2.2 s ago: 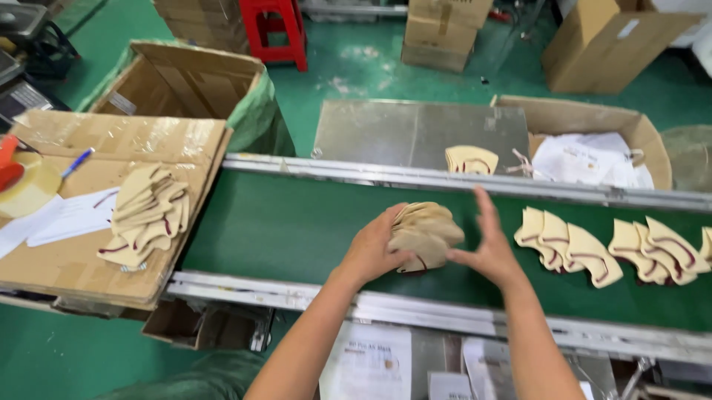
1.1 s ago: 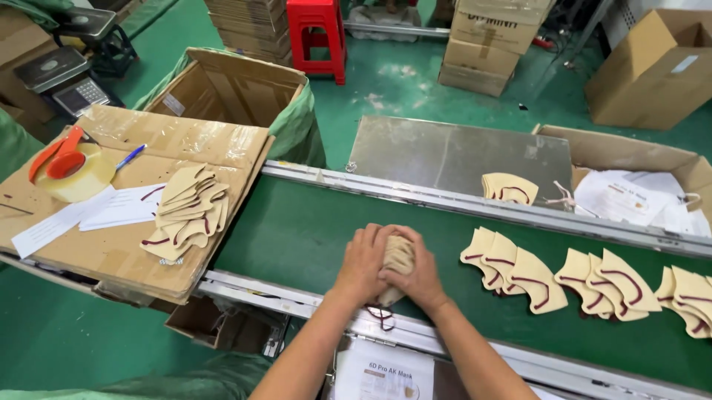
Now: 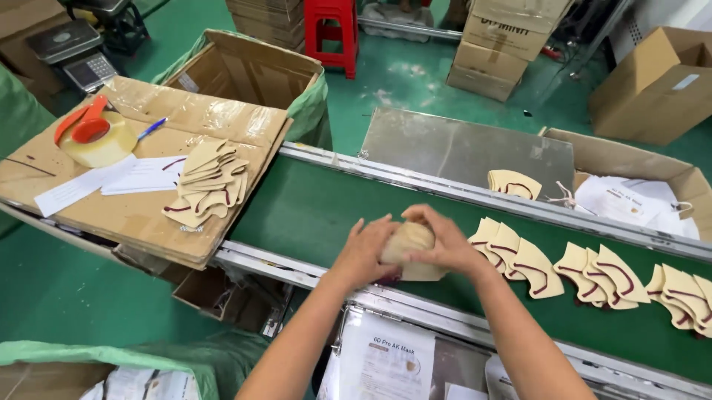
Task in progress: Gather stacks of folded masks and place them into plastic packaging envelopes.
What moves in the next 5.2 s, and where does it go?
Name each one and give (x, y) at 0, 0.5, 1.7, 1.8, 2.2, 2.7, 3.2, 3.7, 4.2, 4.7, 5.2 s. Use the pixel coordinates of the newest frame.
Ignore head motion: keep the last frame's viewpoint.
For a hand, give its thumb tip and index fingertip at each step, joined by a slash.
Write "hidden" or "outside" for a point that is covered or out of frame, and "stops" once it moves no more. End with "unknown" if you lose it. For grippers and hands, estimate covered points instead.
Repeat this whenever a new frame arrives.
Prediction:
stack of beige folded masks: (409, 250) (419, 257) (447, 362) (463, 335) (507, 372) (473, 346) (473, 349) (478, 379) hidden hidden hidden
white plastic mask envelope: (384, 360) (384, 360) outside (437, 384) (431, 383) (415, 365) outside outside outside outside outside
left hand: (402, 274)/(398, 218) (411, 273)/(407, 239) outside/(428, 399) outside outside outside (473, 387)/(434, 328) outside/(441, 376) outside/(471, 385) (460, 397)/(447, 396) (492, 389)/(473, 386)
right hand: (404, 251)/(407, 217) (415, 276)/(420, 242) (449, 384)/(441, 342) (457, 363)/(451, 338) (503, 379)/(483, 341) (476, 369)/(459, 331) (486, 388)/(468, 364) outside/(472, 399) outside outside/(449, 396) (476, 394)/(479, 384)

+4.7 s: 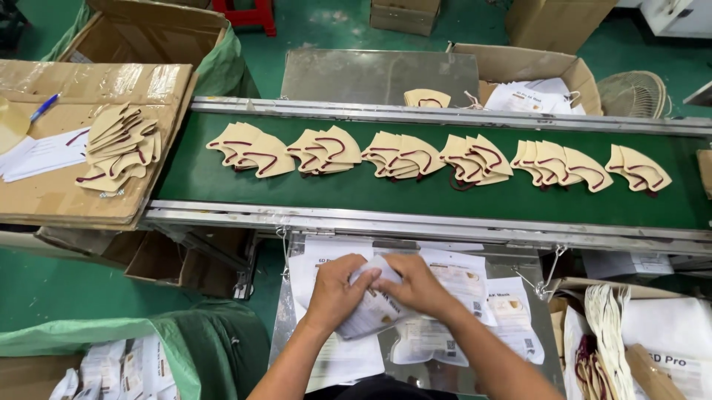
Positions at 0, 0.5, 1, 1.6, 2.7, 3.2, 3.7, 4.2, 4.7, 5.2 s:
stack of beige folded masks: (251, 150) (251, 150) (251, 150) (256, 160) (208, 164) (321, 151) (337, 159) (360, 148) (337, 178) (368, 181)
white plastic mask envelope: (370, 300) (395, 286) (390, 285) (444, 281) hidden hidden hidden hidden hidden hidden
left hand: (377, 271)/(368, 275) (401, 258)/(387, 261) (387, 239)/(376, 245) (257, 165)/(219, 150) (208, 176)/(194, 165) (322, 176)/(313, 130) (343, 182)/(336, 147) (298, 159)/(282, 144) (342, 204)/(335, 156) (320, 212)/(308, 203)
right hand: (374, 290)/(373, 278) (396, 271)/(399, 264) (421, 298)/(419, 292) (444, 192)/(477, 162) (260, 151)/(255, 137) (336, 165)/(351, 108) (334, 191)/(334, 145) (374, 119)/(368, 135) (337, 191)/(344, 164) (383, 188)/(382, 173)

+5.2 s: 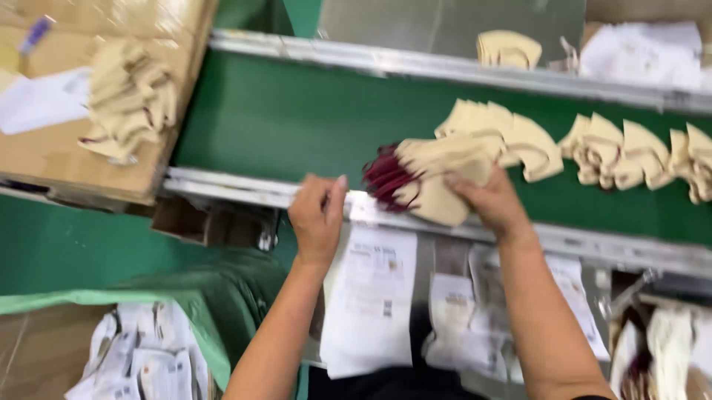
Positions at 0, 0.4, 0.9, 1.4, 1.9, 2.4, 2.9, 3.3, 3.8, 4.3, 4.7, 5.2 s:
stack of beige folded masks: (434, 178) (467, 240) (431, 264) (533, 384) (429, 261) (445, 285) hidden hidden hidden hidden hidden hidden
white plastic mask envelope: (373, 298) (380, 311) (416, 343) (410, 306) (405, 306) (423, 327) (435, 332) (425, 334) (441, 285) (532, 305) (453, 315) (409, 330)
left hand: (364, 201)/(349, 188) (377, 259)/(377, 256) (408, 309)/(401, 292) (417, 305)/(420, 294) (427, 312)/(429, 306) (435, 326)/(418, 284) (455, 327)/(447, 309) (436, 308)/(429, 306) (428, 259)/(419, 255) (535, 321)/(530, 296) (469, 335)/(465, 317) (434, 340)/(428, 328)
right hand: (448, 180)/(446, 157) (480, 242)/(490, 212) (427, 290)/(426, 250) (524, 369)/(513, 324) (438, 286)/(427, 248) (473, 314)/(455, 296) (463, 325)/(449, 311) (434, 321)/(436, 306) (576, 312)/(596, 304) (552, 357)/(569, 314) (504, 369)/(494, 331) (457, 370)/(451, 354)

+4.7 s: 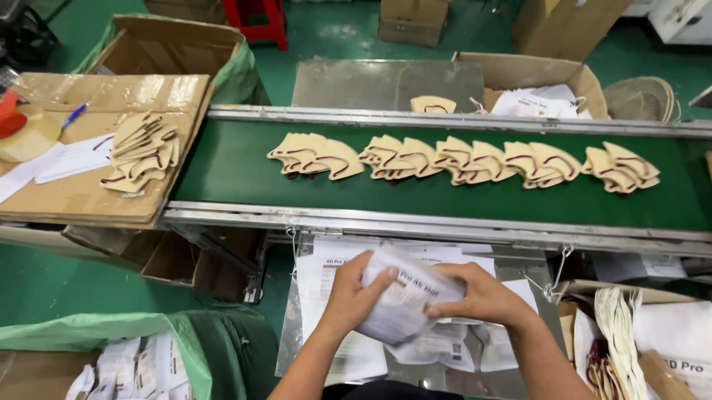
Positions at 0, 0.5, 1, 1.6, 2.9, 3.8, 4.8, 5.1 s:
stack of beige folded masks: (316, 156) (316, 156) (316, 156) (260, 146) (336, 165) (355, 142) (364, 154) (344, 169)
white plastic mask envelope: (403, 296) (372, 323) (405, 281) stops
left hand: (395, 272)/(393, 263) (374, 288)/(370, 284) (453, 259)/(437, 233) (236, 136)/(204, 134) (325, 157)/(326, 162) (355, 198)/(348, 152) (322, 184)/(305, 144) (361, 194)/(346, 146)
right hand: (430, 302)/(422, 279) (398, 316)/(395, 311) (482, 193)/(520, 163) (373, 147)/(385, 143) (421, 160)/(415, 157) (356, 172)/(358, 133) (343, 168)/(352, 156) (352, 196)/(352, 158)

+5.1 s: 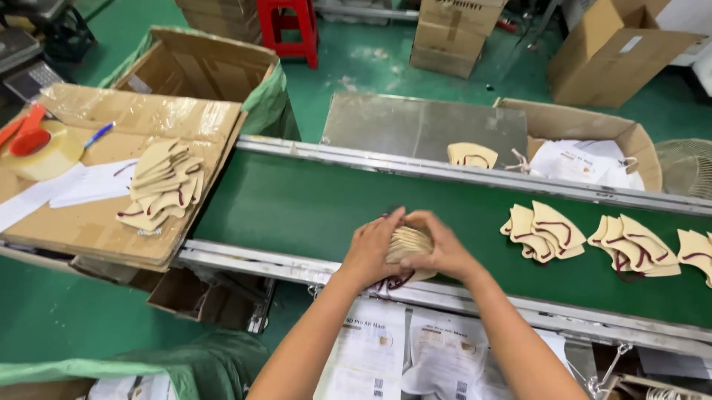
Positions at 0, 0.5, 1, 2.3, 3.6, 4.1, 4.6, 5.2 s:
stack of beige folded masks: (407, 249) (433, 250) (496, 300) (416, 304) hidden hidden hidden hidden
white plastic mask envelope: (447, 353) (447, 353) (447, 353) (447, 353) hidden hidden hidden (500, 366)
white plastic mask envelope: (367, 350) (367, 350) (367, 360) (413, 385) (426, 390) outside (449, 399) (435, 384)
filled white mask pouch: hidden hidden (564, 392) (564, 392) (564, 392) (564, 392) (564, 392) (524, 385)
left hand: (412, 260)/(401, 206) (368, 273)/(361, 284) (369, 333)/(372, 325) (433, 373)/(434, 365) (436, 382)/(419, 357) (415, 375)/(410, 371) (431, 336)/(426, 335) (447, 383)/(407, 361)
right hand: (402, 264)/(406, 220) (442, 253)/(445, 229) (508, 306)/(519, 268) (430, 322)/(432, 297) outside/(434, 387) (419, 383)/(415, 362) outside (517, 381)/(531, 355)

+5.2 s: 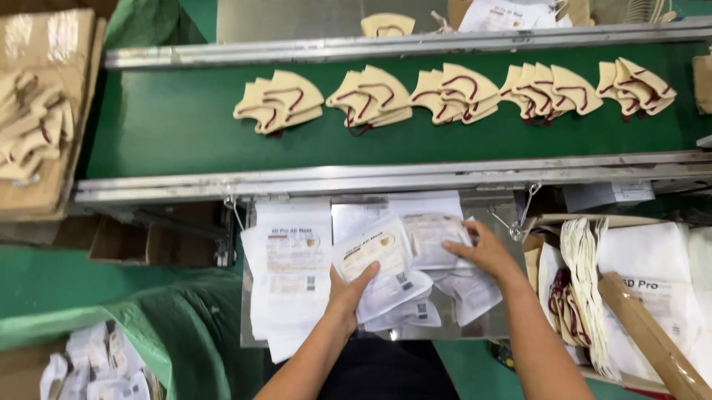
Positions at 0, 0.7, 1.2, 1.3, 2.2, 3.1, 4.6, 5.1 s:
stack of beige folded masks: (278, 102) (278, 102) (278, 102) (278, 102) (289, 105) (369, 113) (392, 84) (360, 119)
white plastic mask envelope: (434, 239) (212, 265) hidden hidden hidden hidden hidden hidden
white plastic mask envelope: (376, 267) (162, 354) hidden hidden hidden hidden hidden hidden
filled white mask pouch: (406, 308) (263, 340) hidden hidden hidden hidden hidden hidden
filled white mask pouch: (445, 247) (186, 228) hidden hidden hidden hidden hidden hidden
left hand: (377, 262)/(347, 253) (190, 379)/(134, 355) unknown
right hand: (444, 246)/(459, 222) (244, 294)/(239, 237) (354, 147)/(363, 131) (379, 109)/(417, 84) (301, 116)/(307, 87) (424, 87)/(431, 81) (371, 80)/(378, 67) (352, 112)/(360, 92)

